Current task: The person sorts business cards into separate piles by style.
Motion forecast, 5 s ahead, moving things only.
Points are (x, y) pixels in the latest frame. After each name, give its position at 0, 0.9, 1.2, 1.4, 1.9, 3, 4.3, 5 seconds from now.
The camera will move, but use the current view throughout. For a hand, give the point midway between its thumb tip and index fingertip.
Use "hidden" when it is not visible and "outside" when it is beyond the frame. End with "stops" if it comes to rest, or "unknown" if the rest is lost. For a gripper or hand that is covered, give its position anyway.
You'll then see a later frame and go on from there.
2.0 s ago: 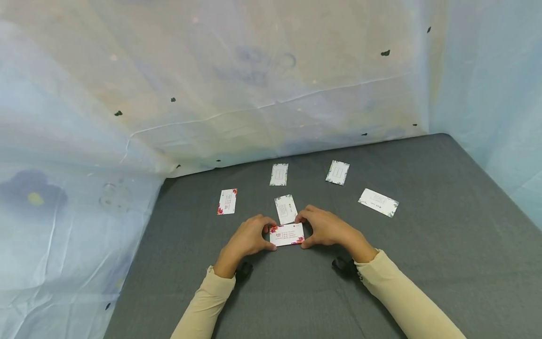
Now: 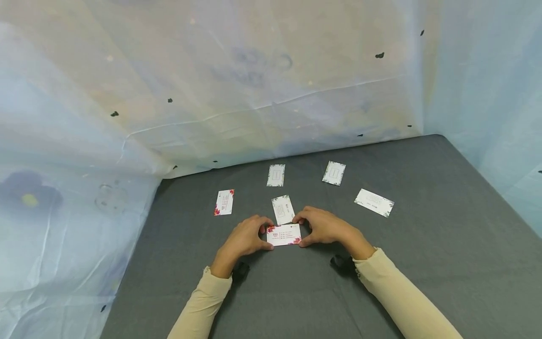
white business card with red flowers: (224, 202) (225, 202) (225, 201) (225, 200) (228, 200) (230, 199) (260, 205) (271, 210)
left hand: (270, 238) (219, 210) (215, 209) (217, 210) (217, 208) (220, 204) (248, 209) (260, 215)
right hand: (293, 235) (251, 204) (236, 199) (232, 200) (234, 193) (232, 194) (267, 206) (280, 212)

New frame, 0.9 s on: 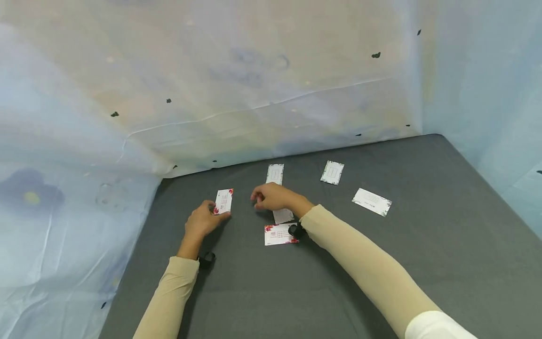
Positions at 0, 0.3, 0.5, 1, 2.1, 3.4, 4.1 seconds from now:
white business card with red flowers: (224, 202) (224, 200) (224, 199) (226, 200) (228, 198) (258, 204) (268, 210)
left hand: (217, 209) (214, 208) (215, 209) (216, 207) (218, 203) (246, 208) (258, 214)
right hand: (250, 203) (234, 198) (230, 199) (232, 193) (231, 194) (265, 205) (278, 212)

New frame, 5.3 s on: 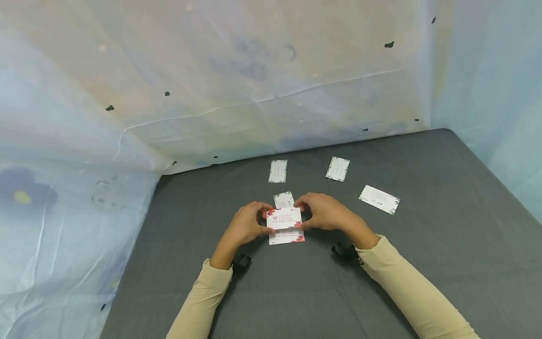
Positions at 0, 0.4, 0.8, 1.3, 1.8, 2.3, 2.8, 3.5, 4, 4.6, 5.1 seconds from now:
white business card with red flowers: (284, 218) (286, 227) (286, 231) stops
left hand: (271, 222) (272, 231) (272, 236) (271, 237) (270, 238) (270, 238) (270, 232) (275, 198) (280, 196) (279, 200) (275, 199)
right hand: (294, 219) (296, 227) (296, 232) (297, 235) (297, 235) (298, 235) (295, 230) (293, 210) (291, 208) stops

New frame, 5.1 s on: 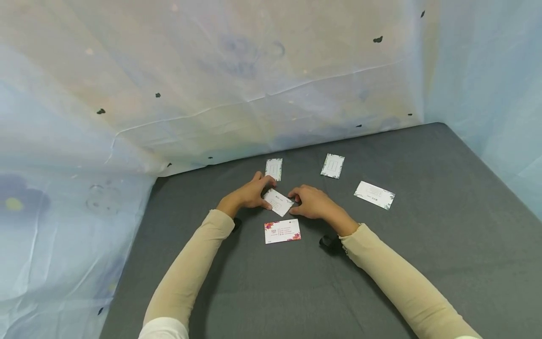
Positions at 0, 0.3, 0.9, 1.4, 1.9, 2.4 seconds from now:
white business card with green leaves: (279, 202) (277, 202) (276, 200) (279, 195) (282, 191) (286, 191)
right hand: (286, 205) (286, 205) (281, 201) (284, 197) (289, 191) (292, 193)

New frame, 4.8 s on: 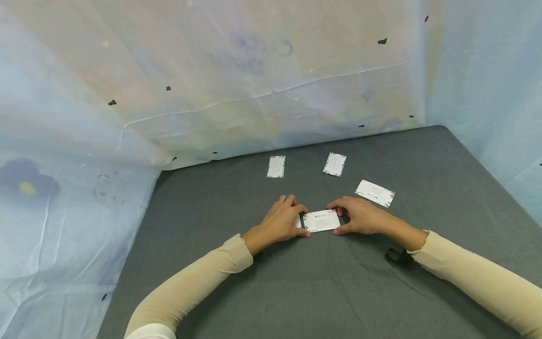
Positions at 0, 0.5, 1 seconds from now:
left hand: (306, 225) (320, 208) (343, 189)
right hand: (328, 221) (355, 205) (369, 197)

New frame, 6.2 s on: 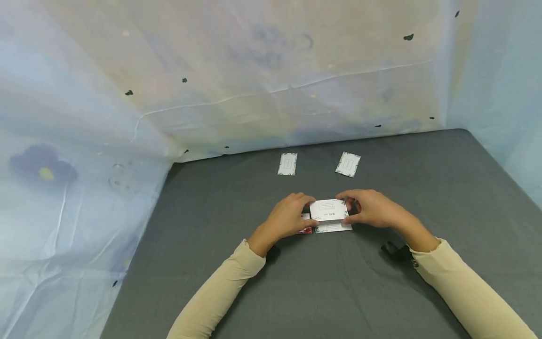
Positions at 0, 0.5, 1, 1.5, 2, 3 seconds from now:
white business card with green leaves: (329, 210) (331, 214) (332, 219) stops
left hand: (315, 213) (317, 218) (317, 222) stops
right hand: (338, 211) (341, 217) (340, 222) stops

